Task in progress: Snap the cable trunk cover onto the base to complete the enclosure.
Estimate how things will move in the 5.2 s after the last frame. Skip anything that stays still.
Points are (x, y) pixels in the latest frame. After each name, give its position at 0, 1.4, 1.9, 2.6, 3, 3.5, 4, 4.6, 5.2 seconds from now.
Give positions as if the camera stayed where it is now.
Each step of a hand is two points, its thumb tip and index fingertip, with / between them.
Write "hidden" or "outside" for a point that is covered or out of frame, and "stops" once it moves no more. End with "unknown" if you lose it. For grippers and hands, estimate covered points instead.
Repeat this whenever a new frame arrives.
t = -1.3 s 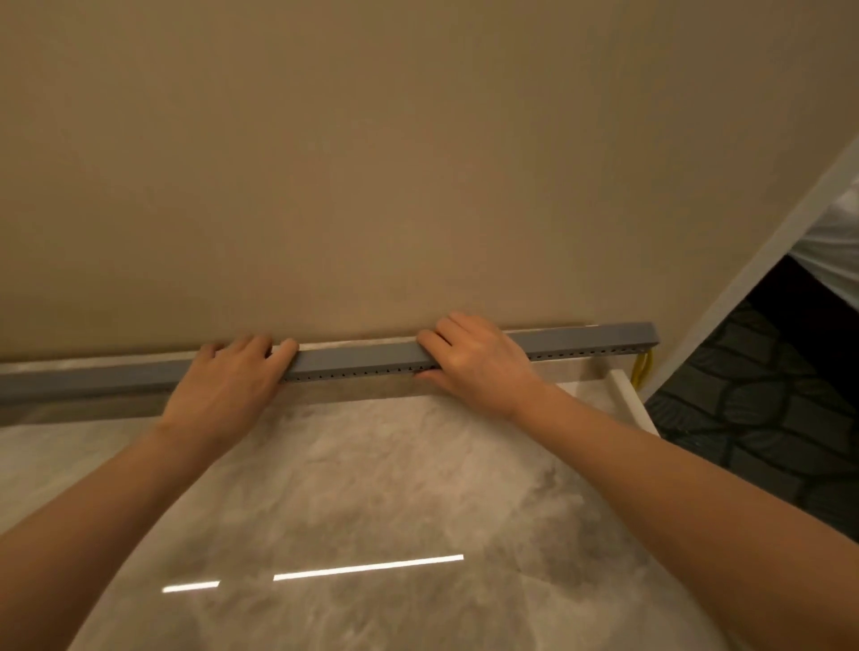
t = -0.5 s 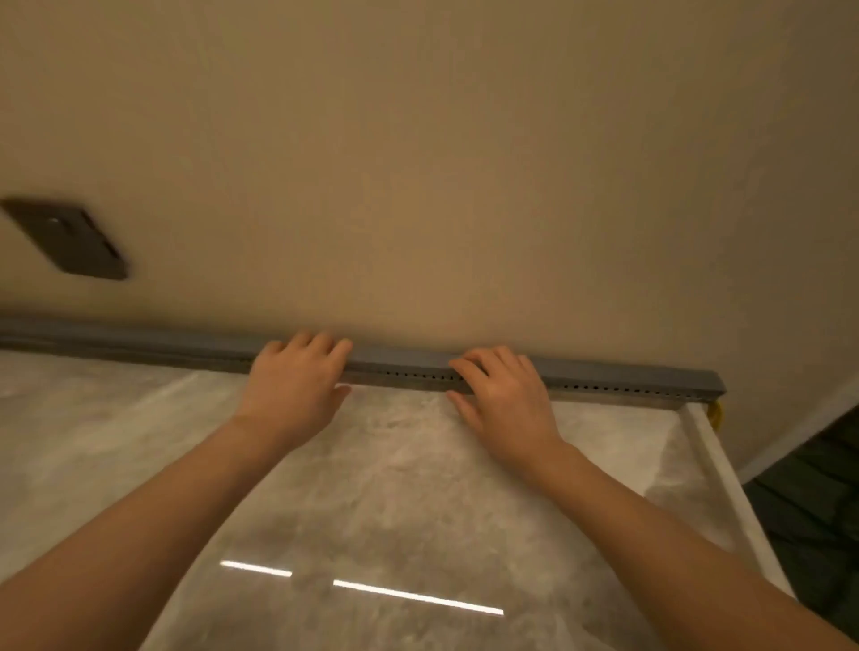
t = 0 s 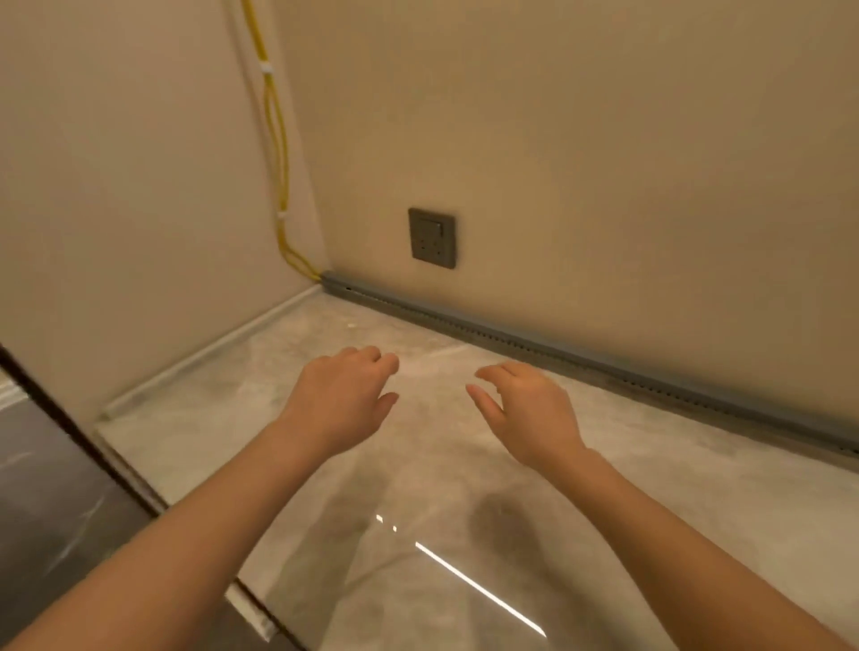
grey slotted cable trunk: (591, 368) (465, 314) (474, 314) (494, 321) (470, 311) (460, 302) (485, 305) (516, 316) (529, 318)
yellow cable bundle: (275, 134) (306, 161) (305, 172) stops
left hand: (404, 384)/(398, 360) (305, 257)/(309, 253) (325, 265)/(328, 269) (335, 272)/(333, 271) (342, 277)/(343, 271) (347, 285)/(336, 260) (368, 313)/(359, 276) (368, 312)/(363, 278) (392, 281)/(395, 309)
right hand: (468, 380)/(473, 367) (356, 295)/(357, 277) (395, 314)/(396, 291) (401, 308)/(403, 286) (390, 309)/(387, 284) (381, 293)/(377, 278) (379, 291)/(375, 283) (419, 298)/(405, 305) (422, 299)/(405, 306)

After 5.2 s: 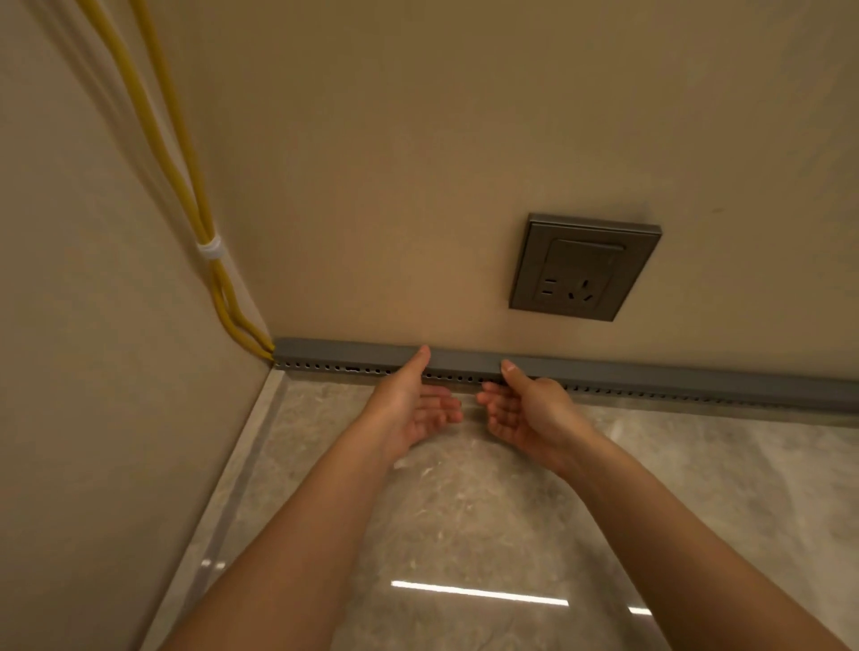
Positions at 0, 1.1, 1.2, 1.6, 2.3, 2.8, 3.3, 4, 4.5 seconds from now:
grey slotted cable trunk: (805, 393) (820, 399) (823, 398) (824, 401) (788, 404) (720, 392) (709, 384) (691, 389) (690, 386)
left hand: (429, 343)/(454, 394) (413, 344)/(425, 389) (375, 346)/(396, 387) (334, 344)/(346, 360) (550, 375)/(569, 413) (637, 375)/(671, 410) (626, 367)/(655, 403) (728, 380)/(751, 412) (718, 373)/(751, 414)
right hand: (498, 362)/(478, 388) (569, 364)/(549, 384) (569, 364)/(550, 385) (567, 366)/(548, 389) (596, 388)/(578, 400) (770, 383)/(738, 418) (755, 384)/(746, 406) (815, 393)/(813, 434) outside

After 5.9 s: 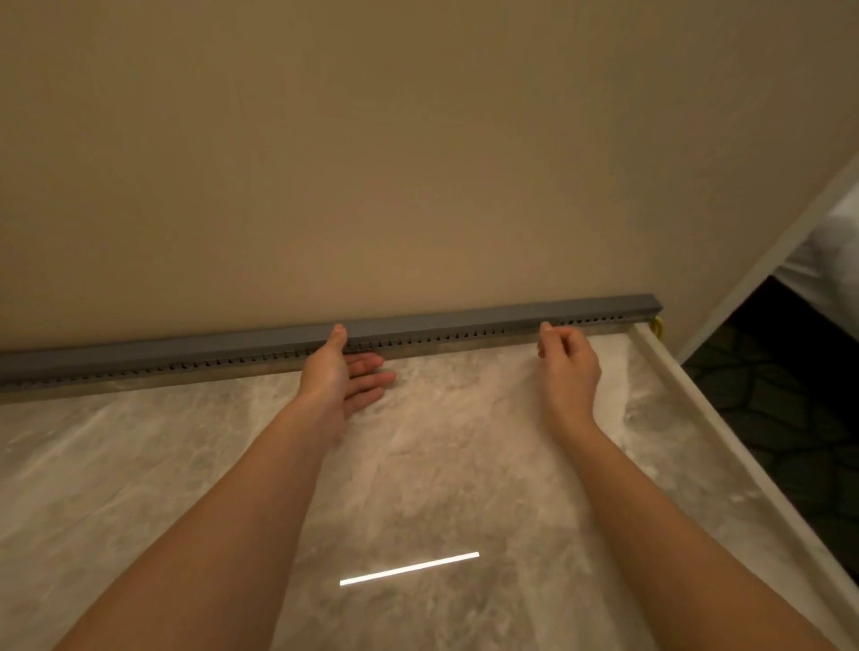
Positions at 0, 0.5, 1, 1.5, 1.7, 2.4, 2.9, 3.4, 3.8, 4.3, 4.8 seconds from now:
grey slotted cable trunk: (174, 356) (175, 357) (246, 347) (264, 346) (276, 347) (263, 345) (188, 357) (230, 349) (235, 349) (191, 358) (191, 358)
left hand: (344, 324)/(376, 355) (339, 323)/(376, 354) (486, 310)/(513, 348) (484, 310)/(503, 341) (485, 310)/(503, 341) (477, 309)/(500, 342) (315, 342)/(299, 346) (233, 389)/(150, 355) (210, 417)/(144, 350) outside outside
right hand: (545, 324)/(539, 346) (521, 336)/(538, 337) (517, 339)/(537, 337) (551, 323)/(556, 331) (635, 312)/(655, 292) (613, 302)/(651, 291) (573, 320)/(625, 284) (327, 411)/(328, 342) (301, 413)/(321, 339) outside/(65, 361) unknown

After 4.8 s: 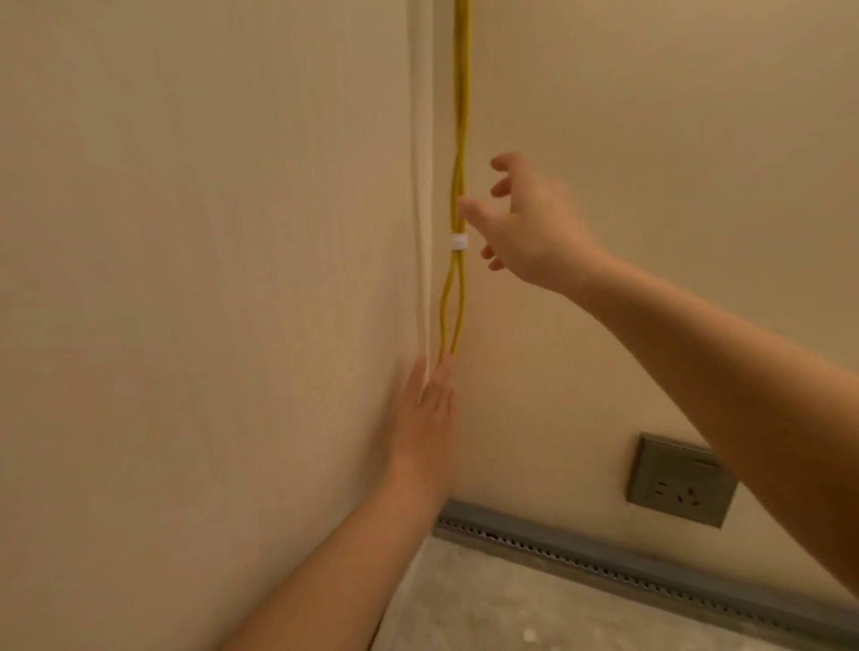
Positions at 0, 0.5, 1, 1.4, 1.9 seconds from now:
yellow cable bundle: (459, 242) (434, 232) (436, 232) (439, 251) (433, 292)
left hand: (465, 423)/(464, 367) (463, 389)/(449, 339) (460, 362)/(443, 304) (483, 436)/(436, 379) (486, 489)/(425, 463)
right hand: (456, 191)/(486, 158) (444, 129)/(442, 142) (424, 157)/(443, 170) (430, 315)/(443, 322) (430, 339)/(436, 358)

